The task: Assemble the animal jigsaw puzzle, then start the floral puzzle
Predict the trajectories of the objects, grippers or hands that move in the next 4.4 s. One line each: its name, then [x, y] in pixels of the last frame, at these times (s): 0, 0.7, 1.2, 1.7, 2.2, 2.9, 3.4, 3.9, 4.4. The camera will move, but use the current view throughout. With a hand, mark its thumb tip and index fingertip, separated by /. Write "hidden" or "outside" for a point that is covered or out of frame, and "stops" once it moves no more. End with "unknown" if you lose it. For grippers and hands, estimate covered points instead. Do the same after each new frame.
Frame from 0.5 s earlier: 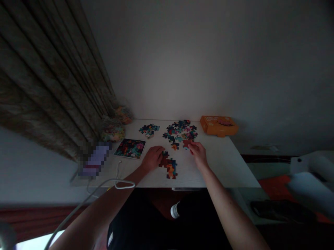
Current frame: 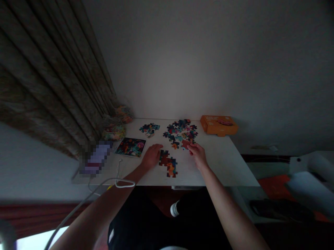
reddish-brown puzzle piece: [186, 144] [177, 147] [171, 155] [163, 162] hidden hidden hidden hidden hidden
partly assembled animal puzzle section: [168, 164] [168, 164] [168, 164] [169, 164] [167, 155] [167, 155] [167, 154] [166, 157] [167, 161]
left hand: [158, 151]/[163, 148] [161, 152]/[165, 150] [172, 161]/[175, 149] [163, 167]/[166, 156] [164, 165]/[167, 156] [163, 165]/[167, 155] [162, 166]/[169, 162] [163, 166]/[169, 158] [164, 165]/[169, 159]
right hand: [187, 145]/[190, 147] [180, 147]/[181, 148] [173, 155]/[175, 156] [171, 165]/[169, 159] [170, 155]/[168, 150] [170, 155]/[168, 150] [178, 148]/[175, 146] [176, 145]/[174, 138] [184, 149]/[180, 145]

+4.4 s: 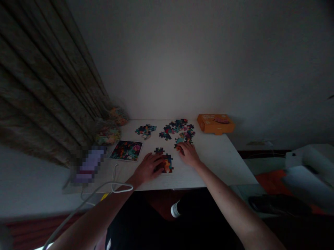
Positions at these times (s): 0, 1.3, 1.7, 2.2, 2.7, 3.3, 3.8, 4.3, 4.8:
orange and blue puzzle piece: [179, 148] hidden hidden hidden hidden [195, 147] stops
dark blue puzzle piece: hidden hidden hidden [172, 125] [168, 127] [173, 155] [171, 154] [167, 152] [167, 153]
small bunch of dark multicolored puzzle pieces: [164, 135] [162, 129] [156, 132] stops
left hand: [162, 168]/[167, 161] [169, 134]/[168, 129] [170, 127]/[169, 123] [172, 125]/[170, 120] [169, 130]/[168, 131] [170, 159]/[169, 152] [162, 158]/[162, 152] [162, 159]/[163, 155] [163, 160]/[165, 156]
right hand: [181, 150]/[177, 146] [189, 145]/[186, 140] [188, 144]/[186, 140] [188, 144]/[186, 140] [189, 144]/[187, 140] [181, 155]/[177, 145] [173, 152]/[172, 149] [170, 151]/[168, 146] [170, 151]/[168, 148]

